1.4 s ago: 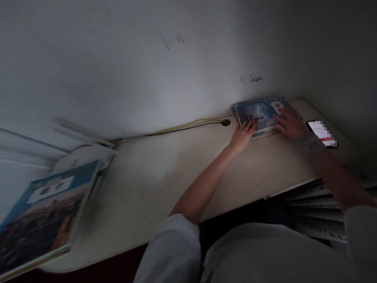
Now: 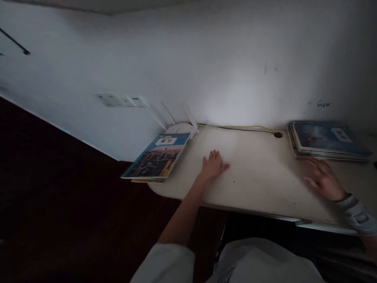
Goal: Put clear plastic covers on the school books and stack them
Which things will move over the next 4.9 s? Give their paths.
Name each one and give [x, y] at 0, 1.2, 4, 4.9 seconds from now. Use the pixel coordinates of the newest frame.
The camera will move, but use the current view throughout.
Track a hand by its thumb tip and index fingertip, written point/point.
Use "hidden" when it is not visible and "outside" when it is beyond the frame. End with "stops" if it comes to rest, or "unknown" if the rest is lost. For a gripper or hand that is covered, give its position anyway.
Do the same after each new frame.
blue math textbook with cityscape cover: [158, 156] [158, 156] [211, 164] [247, 173]
clear plastic book cover: [217, 149] [176, 165] [256, 174] [256, 174]
left hand: [228, 163]/[219, 152] [177, 198]/[175, 196] [199, 167]/[194, 168] [208, 175]/[208, 170]
right hand: [305, 177]/[303, 163] [248, 200]/[248, 179] [284, 193]/[282, 182] [281, 175]/[282, 173]

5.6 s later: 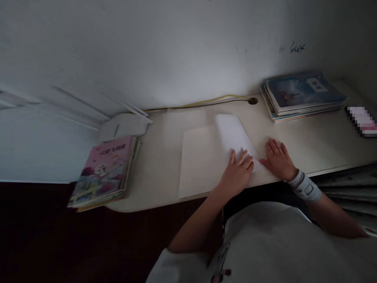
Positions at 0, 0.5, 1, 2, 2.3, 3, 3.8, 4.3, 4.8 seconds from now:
blue math textbook with cityscape cover: [218, 156] [218, 156] [219, 156] [228, 156] [228, 156] [231, 156] [227, 159] [228, 156] [227, 156]
clear plastic book cover: [236, 153] [236, 153] [236, 154] [239, 153] [239, 154] [244, 153] [241, 156] [240, 154] [240, 154]
left hand: [248, 170]/[254, 165] [246, 173]/[253, 167] [254, 168]/[259, 161] [260, 181]/[271, 177] [261, 183]/[271, 182] [249, 122]/[249, 121] [245, 127]/[241, 125] [246, 104]/[240, 115] [235, 132]/[233, 118]
right hand: [260, 159]/[266, 144] [265, 156]/[262, 147] [270, 152]/[264, 153] [268, 147]/[269, 135] [268, 148]/[268, 137] [264, 152]/[263, 138] [259, 149]/[259, 136] [254, 163]/[252, 146] [373, 126]/[373, 116]

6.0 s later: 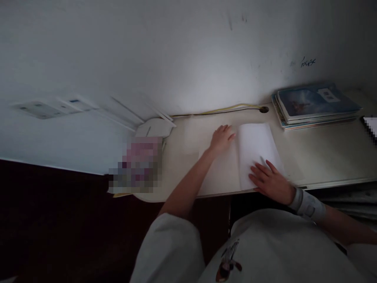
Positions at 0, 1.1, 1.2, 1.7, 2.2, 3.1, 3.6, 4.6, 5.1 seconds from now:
blue math textbook with cityscape cover: [238, 159] [238, 160] [238, 159] [234, 166] [253, 165] [251, 164] [255, 160] [255, 155] [253, 152]
clear plastic book cover: [247, 159] [248, 159] [249, 158] [240, 161] [253, 159] [250, 158] [255, 156] [254, 153] [253, 150]
left hand: [235, 137]/[233, 130] [233, 136]/[226, 135] [232, 132]/[225, 131] [210, 148]/[209, 155] [222, 163]/[216, 169] [215, 153]/[215, 158] [220, 154]/[221, 158] [217, 142]/[215, 139] [220, 153]/[221, 152]
right hand: [255, 189]/[249, 178] [256, 186]/[251, 180] [256, 186]/[251, 180] [267, 158]/[258, 159] [278, 138]/[271, 137] [268, 135]/[270, 139] [272, 128]/[273, 135] [271, 125]/[278, 130] [269, 122]/[273, 127]

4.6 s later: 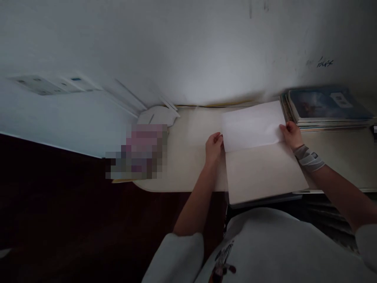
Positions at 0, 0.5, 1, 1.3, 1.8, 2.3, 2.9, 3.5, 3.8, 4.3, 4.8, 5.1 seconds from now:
blue math textbook with cityscape cover: [259, 153] [258, 150] [252, 151] [255, 157] [254, 161] [252, 161] [249, 149] [250, 152] [255, 166] [253, 166] [254, 164] [254, 163]
clear plastic book cover: [259, 151] [258, 148] [252, 149] [255, 155] [254, 157] [252, 157] [249, 147] [250, 150] [255, 165] stops
left hand: [222, 137]/[220, 133] [225, 148]/[226, 146] [219, 142]/[218, 146] [222, 142]/[219, 146] [225, 139]/[222, 142] [216, 132]/[215, 138] [217, 131]/[216, 136] [204, 139]/[206, 147] [204, 166]/[210, 152] [268, 198]/[257, 170] [228, 162]/[217, 149] [221, 151]/[212, 141]
right hand: [279, 124]/[286, 130] [278, 121]/[281, 127] [277, 132]/[281, 139] [279, 133]/[283, 141] [273, 128]/[280, 135] unknown

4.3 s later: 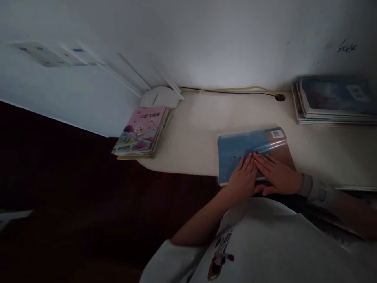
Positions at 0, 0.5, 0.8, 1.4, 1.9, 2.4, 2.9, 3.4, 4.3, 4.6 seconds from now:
blue math textbook with cityscape cover: [254, 156] [256, 154] [256, 153] [265, 158] [275, 107] [275, 115] [318, 120] [291, 146] [276, 146] [275, 143]
clear plastic book cover: [254, 154] [256, 153] [256, 153] [265, 156] [275, 107] [275, 113] [319, 118] [291, 146] [276, 144] [272, 139]
left hand: [266, 188]/[258, 159] [230, 149]/[219, 135] [223, 138]/[214, 127] [229, 128]/[214, 119] [230, 129]/[238, 124] [243, 139]/[249, 147] [296, 165]/[307, 156] [214, 117]/[218, 119] [284, 178]/[282, 162] [269, 169]/[268, 173]
right hand: [259, 197]/[252, 164] [277, 145]/[280, 126] [276, 140]/[280, 122] [257, 142]/[258, 135] [306, 111]/[300, 108] [249, 153]/[255, 131] [286, 159]/[321, 133] [307, 127]/[308, 126] [290, 131]/[289, 122] unknown

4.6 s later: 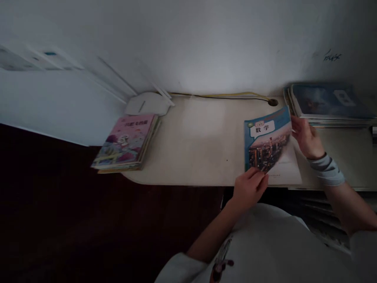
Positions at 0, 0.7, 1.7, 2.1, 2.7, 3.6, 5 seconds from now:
blue math textbook with cityscape cover: [271, 149] [265, 154] [265, 155] [264, 156] [263, 158] [256, 151] [261, 150]
clear plastic book cover: [268, 145] [225, 152] [221, 147] [218, 150] [217, 151] [217, 155] [220, 155]
left hand: [266, 176]/[265, 180] [213, 160]/[209, 151] [206, 147]/[210, 150] [202, 148]/[205, 146] [208, 152]/[211, 148] [221, 171]/[220, 158] [217, 159]/[216, 151]

